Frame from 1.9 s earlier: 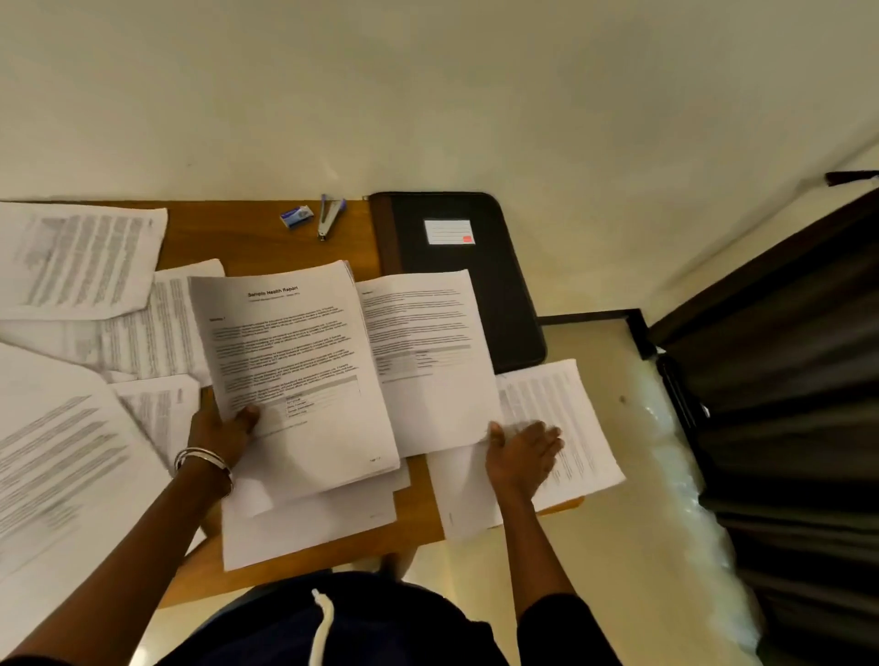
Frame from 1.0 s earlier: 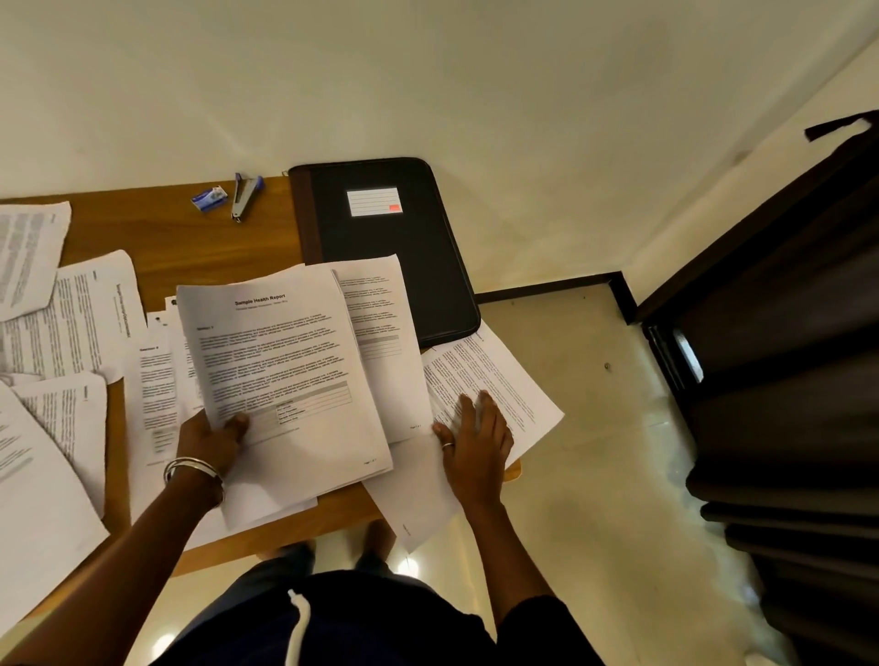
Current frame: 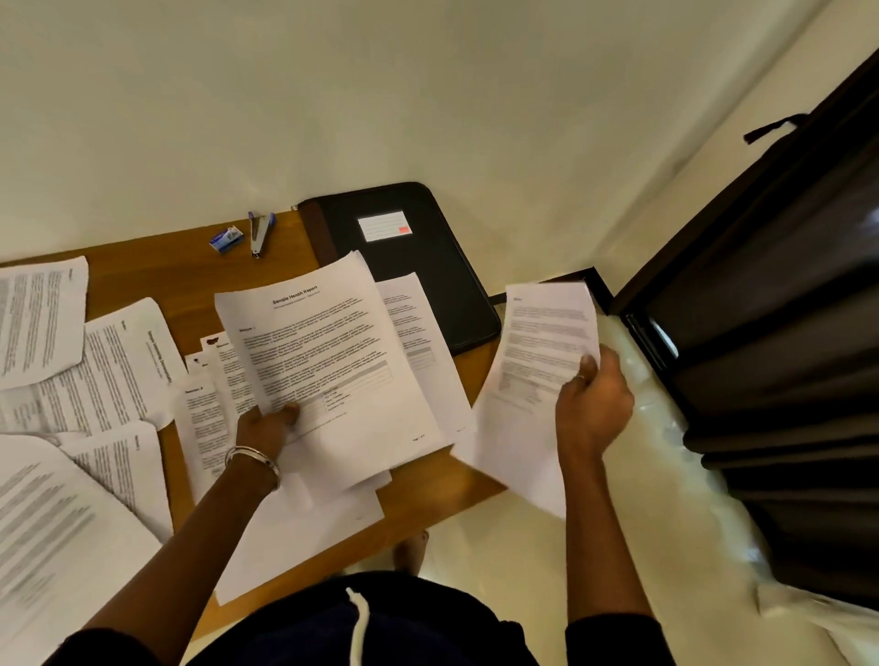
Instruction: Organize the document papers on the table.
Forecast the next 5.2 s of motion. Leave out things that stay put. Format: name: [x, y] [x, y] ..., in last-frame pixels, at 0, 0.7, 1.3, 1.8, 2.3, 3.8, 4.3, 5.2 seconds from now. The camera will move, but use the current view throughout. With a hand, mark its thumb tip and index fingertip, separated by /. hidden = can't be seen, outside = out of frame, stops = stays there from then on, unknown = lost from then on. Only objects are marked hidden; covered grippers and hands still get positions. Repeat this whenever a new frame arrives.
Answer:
stack of printed report pages: [334, 373] [169, 360] [309, 397] [313, 401] [330, 406] [447, 345] [476, 333] [365, 375]
printed paper sheet: [533, 391] [357, 393] hidden hidden hidden hidden hidden hidden
printed paper sheet: [419, 357] [419, 357] [419, 357] [419, 357] [419, 357] [419, 357] [328, 403] [280, 373]
printed paper sheet: hidden hidden hidden hidden hidden [255, 387] [229, 420] [256, 458]
left hand: [295, 400]/[284, 389] [183, 402]/[198, 379] [247, 398]/[249, 385] [244, 408]/[243, 392] [293, 427]/[225, 388] [284, 450]/[241, 410] [279, 440]/[252, 438] [265, 410]/[266, 395]
right hand: [590, 354]/[590, 346] [425, 316]/[420, 322] [391, 316]/[384, 317] [402, 296]/[384, 308] [391, 406]/[385, 392] [476, 380]/[485, 361] [489, 378]/[500, 363] [411, 383]/[408, 372]

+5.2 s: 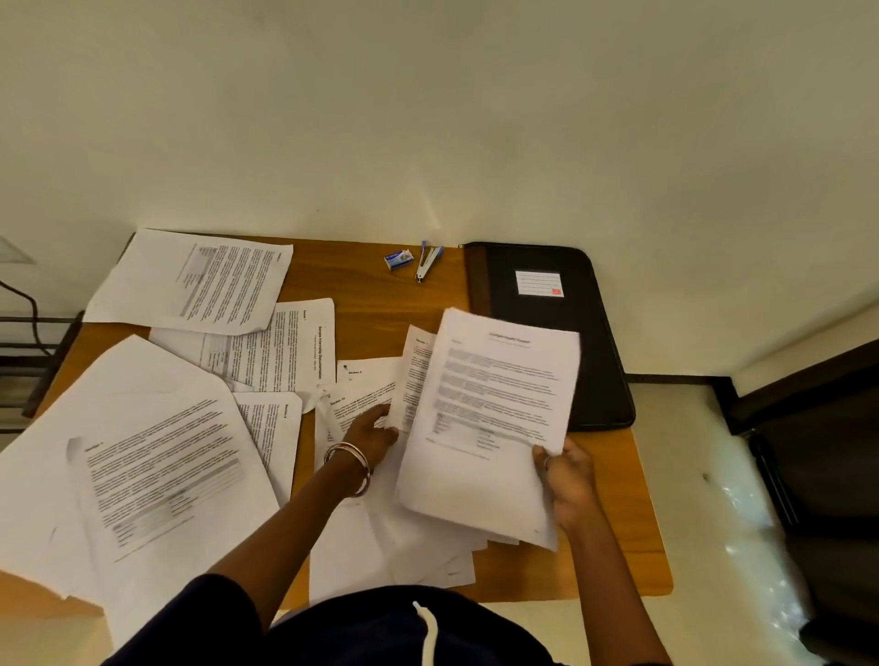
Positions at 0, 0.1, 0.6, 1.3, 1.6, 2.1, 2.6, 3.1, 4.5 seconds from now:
stack of printed report pages: [490, 422] [472, 436] [505, 395] [526, 409] [594, 394] [545, 405] [569, 400] [539, 407] [498, 397]
printed paper sheet: [374, 460] [374, 460] [374, 460] [411, 462] [420, 458] [409, 459] [462, 447] [444, 465] [444, 465]
printed paper sheet: hidden hidden hidden hidden hidden hidden [361, 465] [373, 480] [295, 359]
left hand: [394, 422]/[397, 408] [399, 413]/[400, 403] [444, 416]/[444, 375] [416, 441]/[417, 445] [379, 473]/[344, 466] [373, 478]/[350, 465] [424, 468]/[410, 451] [374, 457]/[354, 413] [238, 402]/[230, 406]
right hand: [533, 446]/[533, 433] [522, 447]/[520, 434] [549, 421]/[564, 402] [572, 427]/[578, 407] [577, 435]/[579, 423] [540, 446]/[540, 436] [560, 438]/[566, 428] [537, 452]/[541, 438] [506, 441]/[509, 424]

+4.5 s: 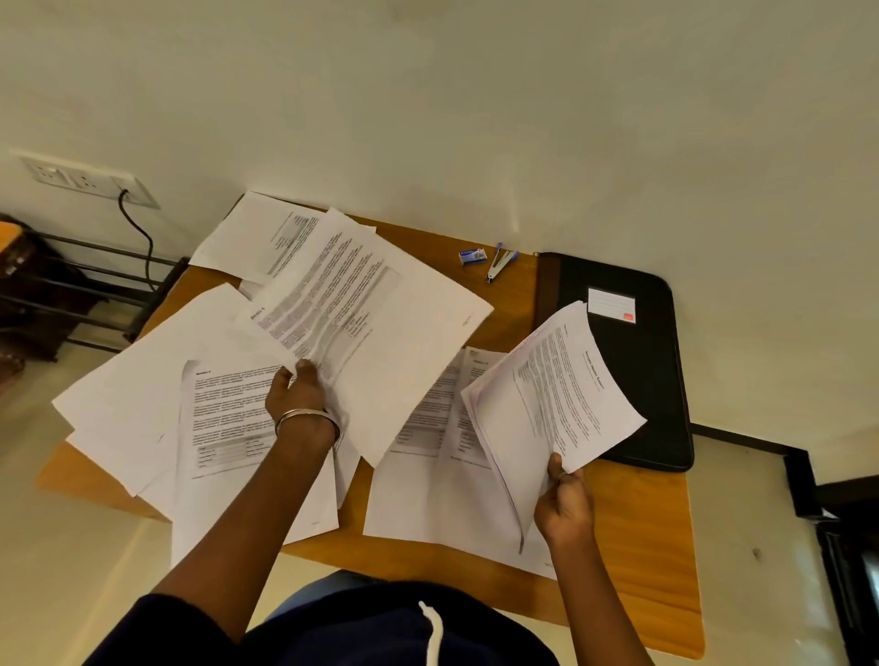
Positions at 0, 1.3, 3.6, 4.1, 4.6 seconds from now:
stack of printed report pages: [549, 409] [503, 458] hidden hidden [566, 374]
printed paper sheet: [409, 453] [409, 453] [397, 412] [401, 357] [408, 264]
left hand: [308, 358]/[299, 361] [420, 408]/[424, 403] [390, 403]/[385, 405] unknown

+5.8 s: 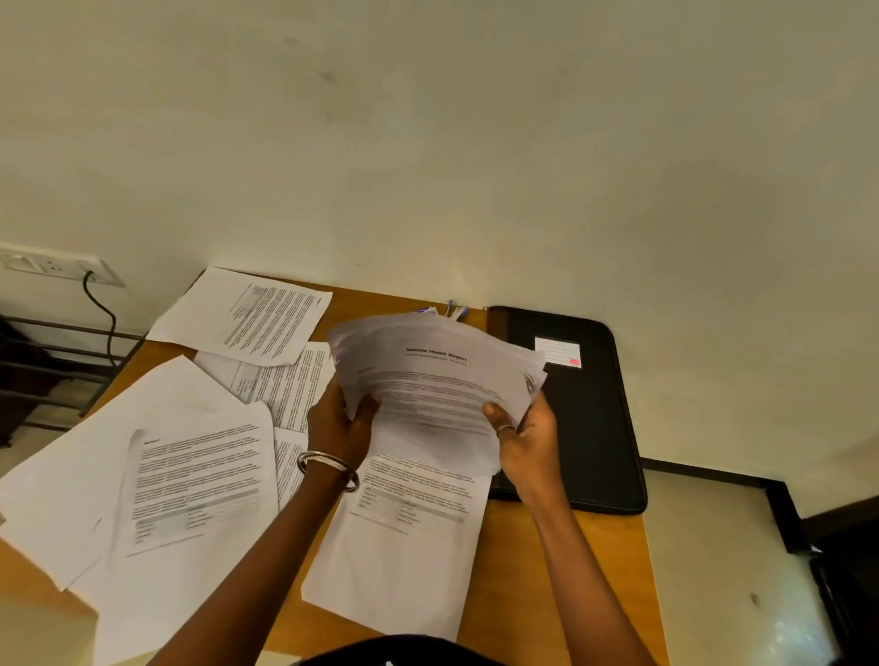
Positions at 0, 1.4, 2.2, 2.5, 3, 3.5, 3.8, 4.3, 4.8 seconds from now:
stack of printed report pages: [433, 391] [424, 423] [422, 454] [418, 383] [418, 393] [412, 416] [428, 417] [489, 467] [561, 449]
printed paper sheet: [408, 529] [408, 529] [408, 529] [408, 529] [408, 529] [408, 529] [408, 529] [390, 558] [411, 542]
left hand: [379, 393]/[361, 376] [362, 378]/[358, 367] [361, 402]/[359, 387] [349, 373]/[338, 354] [338, 403]/[330, 386] [338, 436]/[335, 416] [349, 415]/[355, 404] [363, 506]/[339, 489] [371, 520]/[348, 509]
right hand: [488, 405]/[504, 373] [521, 340]/[522, 328] [513, 371]/[503, 369] [477, 392]/[485, 371] [469, 418]/[488, 391] [468, 451]/[475, 426] [495, 432]/[501, 406] [541, 497]/[546, 479] [566, 502]/[568, 487]

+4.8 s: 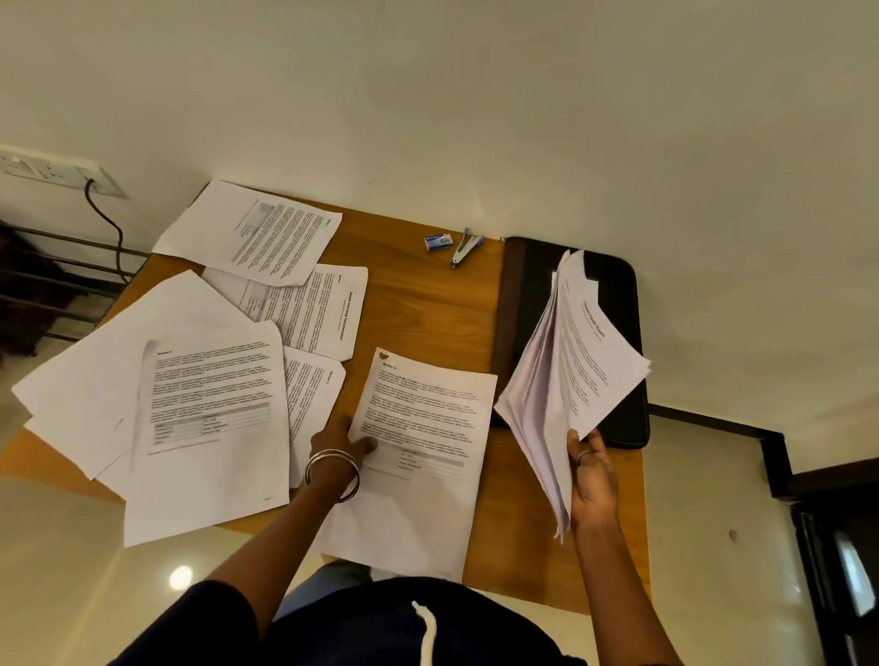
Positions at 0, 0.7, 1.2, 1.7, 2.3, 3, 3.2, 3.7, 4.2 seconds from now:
stack of printed report pages: [570, 382] [431, 443] [431, 308] [406, 316] [419, 314] [431, 299] [426, 300] [430, 299] [414, 368]
left hand: [377, 438]/[356, 426] [375, 403]/[379, 406] [368, 314]/[364, 287] [345, 322]/[332, 302] [346, 305]/[340, 292] [334, 304]/[345, 305] [339, 308]/[345, 309] [340, 312]/[345, 315] [337, 363]/[344, 366]
right hand: [569, 432]/[573, 418] [487, 436]/[491, 413] [473, 350]/[488, 321] [446, 346]/[473, 316] [466, 351]/[493, 321] [492, 346]/[503, 320] [482, 348]/[492, 321] [486, 351]/[492, 326] [488, 383]/[481, 376]

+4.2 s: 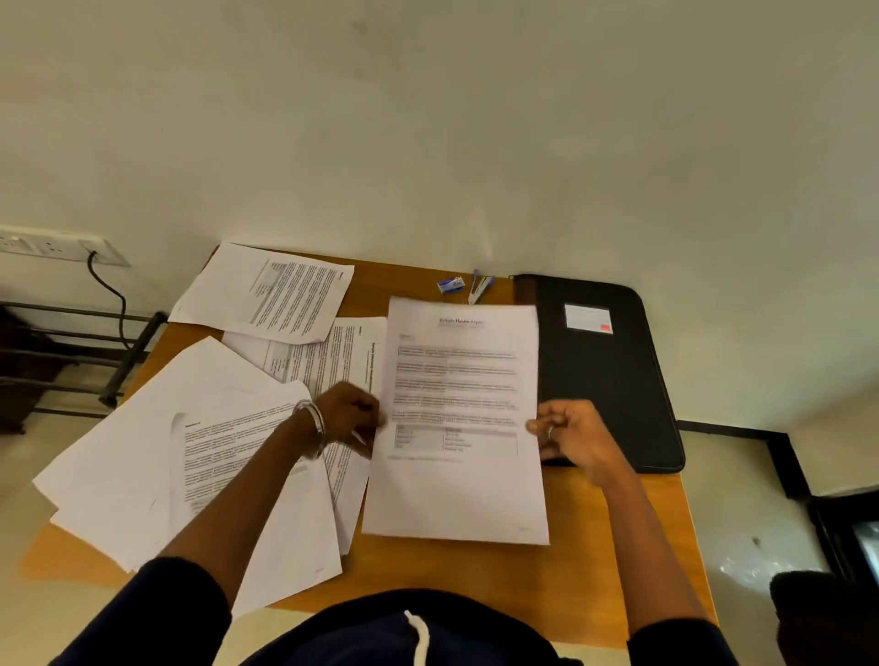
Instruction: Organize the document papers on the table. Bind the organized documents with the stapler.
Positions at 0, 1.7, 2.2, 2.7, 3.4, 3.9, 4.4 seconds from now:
stack of printed report pages: [457, 419] [419, 473] [392, 456] [394, 453] [435, 469] [457, 482] [456, 490]
blue and silver stapler: [479, 286] [479, 286] [481, 302] [483, 316] [490, 365] [545, 358] [528, 357]
left hand: [381, 422]/[387, 424] [400, 380]/[394, 375] [369, 375]/[365, 383] [377, 370]/[372, 378] [432, 382]/[429, 373] [453, 392]/[451, 381] [452, 399]/[449, 389]
right hand: [532, 427]/[524, 421] [435, 383]/[419, 381] unknown

